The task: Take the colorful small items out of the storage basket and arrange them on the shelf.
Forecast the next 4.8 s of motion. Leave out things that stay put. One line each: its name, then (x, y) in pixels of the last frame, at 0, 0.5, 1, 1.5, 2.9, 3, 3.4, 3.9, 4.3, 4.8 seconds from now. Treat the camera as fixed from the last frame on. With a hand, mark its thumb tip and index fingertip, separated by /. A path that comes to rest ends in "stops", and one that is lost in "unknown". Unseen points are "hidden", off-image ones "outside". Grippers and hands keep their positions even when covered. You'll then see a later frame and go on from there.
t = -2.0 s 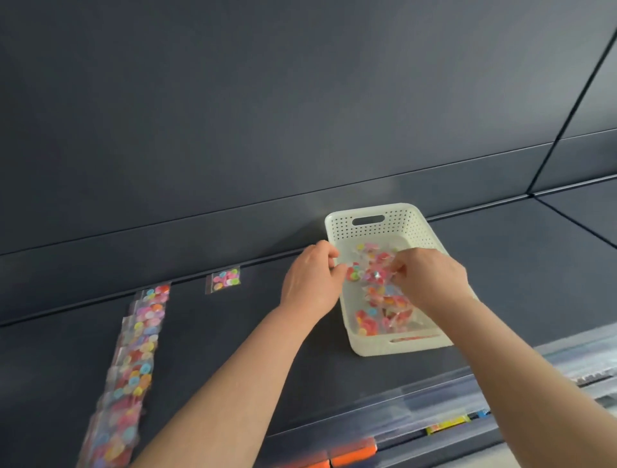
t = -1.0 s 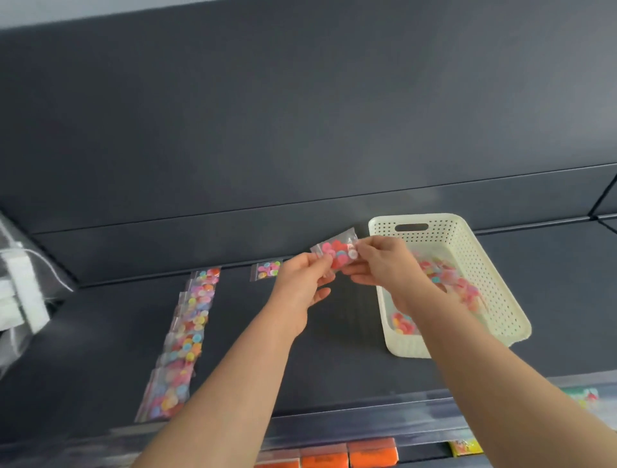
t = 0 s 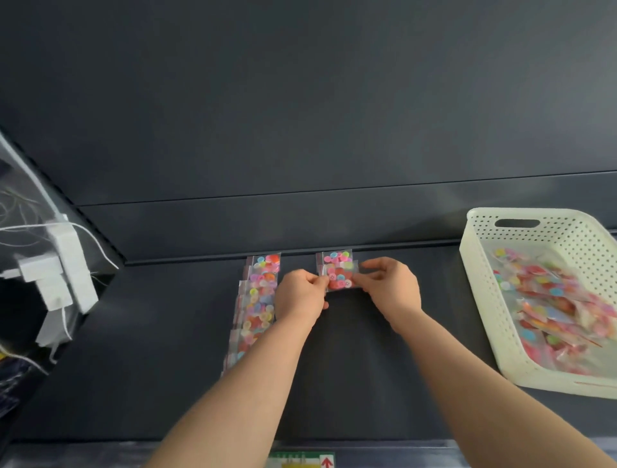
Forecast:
clear bag of blue and mixed buttons: hidden hidden hidden hidden (349, 303) (346, 300) (341, 292) (338, 293) stops
left hand: (324, 272)/(322, 284) (326, 264)/(314, 272) (473, 265)/(465, 262) (518, 281)/(517, 271) (328, 292)/(332, 296) (323, 290)/(326, 295) (323, 280)/(318, 290) (374, 271)/(369, 277) (524, 280)/(509, 279) (512, 258)/(503, 252)
right hand: (349, 272)/(363, 266) (355, 267)/(366, 260) (506, 262)/(492, 253) (544, 309)/(550, 317) (375, 291)/(367, 296) (368, 289)/(363, 297) (359, 277)/(363, 292) (415, 266)/(407, 266) (541, 296)/(538, 285) (568, 267)/(552, 275)

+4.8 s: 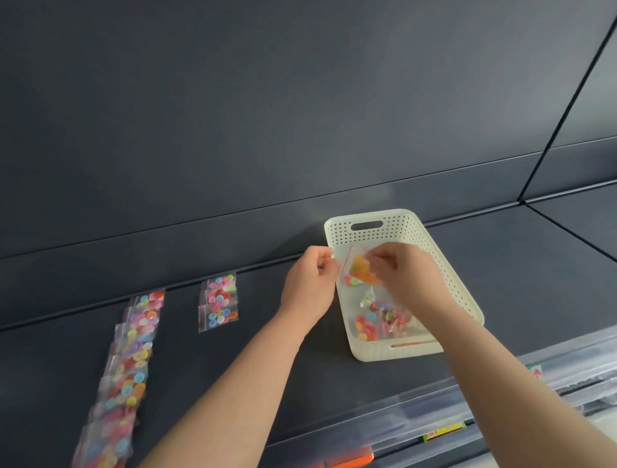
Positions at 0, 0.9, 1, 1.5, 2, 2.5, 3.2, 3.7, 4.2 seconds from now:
clear bag of orange and yellow buttons: (361, 267) (237, 314) (226, 327) (216, 332) stops
clear bag of purple, orange and green buttons: hidden hidden hidden hidden hidden hidden (298, 257) (243, 299) (227, 319)
left hand: (337, 256)/(335, 252) (220, 313)/(225, 321) (211, 326)/(211, 336) (200, 327)/(200, 344) (268, 294)/(260, 299) (352, 272)/(343, 268) (288, 260)/(291, 263) (227, 302)/(236, 304) (210, 324)/(216, 324)
right hand: (376, 256)/(369, 265) (259, 313)/(258, 302) (245, 327)/(248, 313) (232, 316)/(238, 303) (279, 281)/(276, 276) (393, 287)/(368, 276) (311, 257)/(315, 260) (255, 278)/(252, 289) (241, 302)/(237, 293)

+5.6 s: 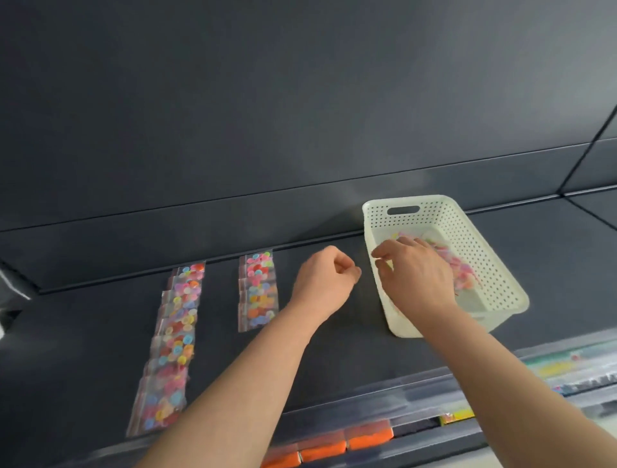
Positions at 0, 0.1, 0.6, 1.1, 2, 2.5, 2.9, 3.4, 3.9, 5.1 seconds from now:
clear bag of pink, orange and blue buttons: hidden hidden (409, 299) (353, 254) (267, 335) stops
clear bag of pink and green buttons: hidden hidden hidden hidden hidden hidden hidden hidden (432, 300) (293, 292)
left hand: (357, 265)/(352, 266) (385, 261)/(375, 261) (388, 266)/(382, 262) (336, 255)/(338, 258) (252, 321)/(253, 319) (247, 318)/(237, 321) (260, 296)/(250, 297) (396, 267)/(386, 263) (393, 270)/(391, 263) (278, 289)/(285, 290)
right hand: (383, 254)/(374, 250) (414, 261)/(400, 255) (406, 282)/(420, 291) (360, 243)/(363, 246) (279, 326)/(280, 322) (275, 317)/(287, 299) (300, 293)/(297, 285) (444, 274)/(428, 265) (443, 281)/(444, 265) (301, 305)/(306, 308)

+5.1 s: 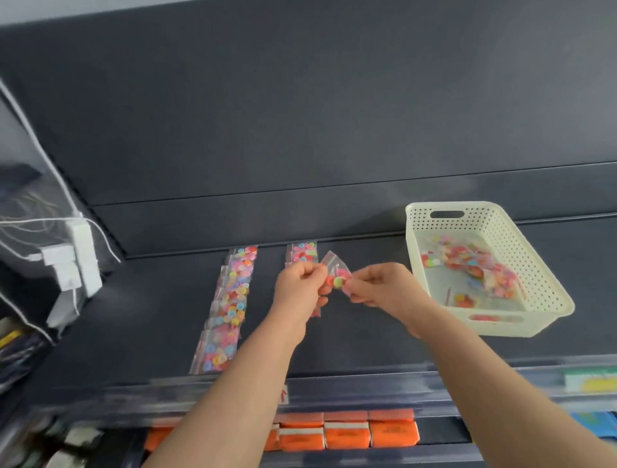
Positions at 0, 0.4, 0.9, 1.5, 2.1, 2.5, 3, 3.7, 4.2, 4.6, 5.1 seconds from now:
clear bag of pink and green buttons: (335, 271) (313, 295) (299, 317) (301, 321) stops
clear bag of orange and multicolored buttons: (462, 300) (462, 300) (462, 300) (462, 300) (462, 300) (462, 300) (464, 299) (367, 261) (313, 287) (299, 327) (299, 338)
left hand: (321, 269)/(327, 270) (296, 289)/(302, 290) (279, 318)/(281, 317) (285, 318)/(282, 326) (349, 279)/(342, 278) (434, 270)/(431, 264) (431, 272)/(435, 265) (351, 258)/(359, 263) (296, 281)/(302, 288) (285, 325)/(283, 324) (293, 331)/(276, 326)
right hand: (341, 283)/(344, 288) (319, 289)/(322, 289) (302, 324)/(312, 305) (313, 312)/(330, 296) (377, 269)/(369, 262) (489, 282)/(470, 274) (466, 296)/(472, 289) (387, 257)/(385, 245) (325, 304)/(324, 294) (311, 329)/(317, 313) (306, 330)/(326, 309)

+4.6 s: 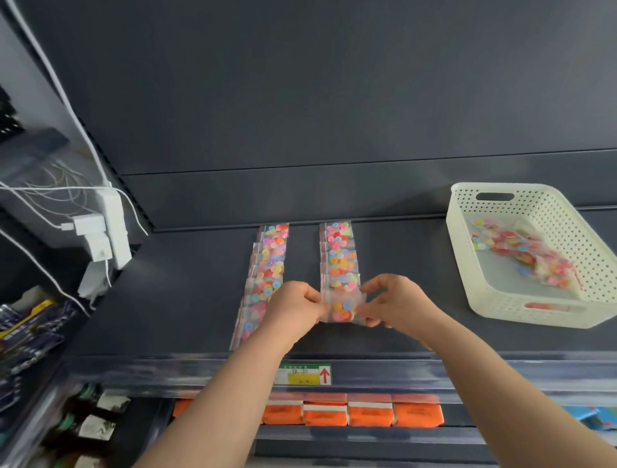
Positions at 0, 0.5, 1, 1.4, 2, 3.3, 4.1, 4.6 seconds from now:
clear bag of orange and multicolored buttons: (343, 308) (342, 319) stops
clear bag of yellow and red buttons: hidden hidden hidden hidden (525, 242) (351, 305) (342, 336) hidden
left hand: (328, 305)/(326, 304) (335, 312)/(316, 306) (451, 266)/(446, 262) (500, 259)/(503, 255) (494, 237)/(489, 237) (333, 292)/(334, 290) (332, 307)/(312, 299) (457, 260)/(447, 254)
right hand: (356, 311)/(361, 295) (349, 311)/(369, 291) (488, 255)/(473, 251) (540, 293)/(529, 284) (524, 236)/(528, 241) (365, 296)/(364, 301) (364, 317)/(372, 304) (507, 256)/(490, 252)

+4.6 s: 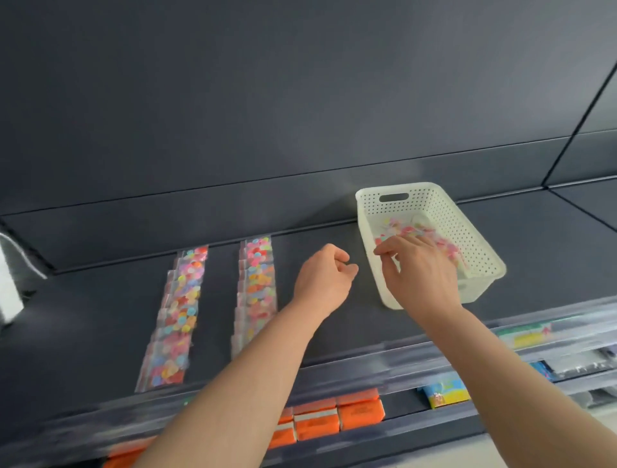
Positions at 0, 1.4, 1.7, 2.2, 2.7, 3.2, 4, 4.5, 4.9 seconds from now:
clear bag of yellow, blue and magenta buttons: hidden (450, 216) (399, 220) (340, 246) (322, 244) (312, 231) stops
clear bag of red, green and white buttons: hidden (421, 232) (421, 232) (421, 232) (421, 232) (421, 232) (421, 232) (427, 213) (391, 203)
left hand: (353, 261)/(346, 257) (399, 221)/(389, 218) (376, 206)/(378, 212) (318, 244)/(325, 246) (311, 243)/(312, 230) (318, 245)/(318, 230) (413, 214)/(408, 205) (411, 215)/(407, 205) (379, 198)/(379, 204)
right hand: (391, 252)/(379, 251) (463, 204)/(451, 204) (397, 200)/(392, 202) (350, 243)/(351, 232) (344, 243)/(340, 232) (342, 251)/(340, 244) (437, 223)/(439, 227) (445, 206)/(439, 207) (400, 192)/(403, 188)

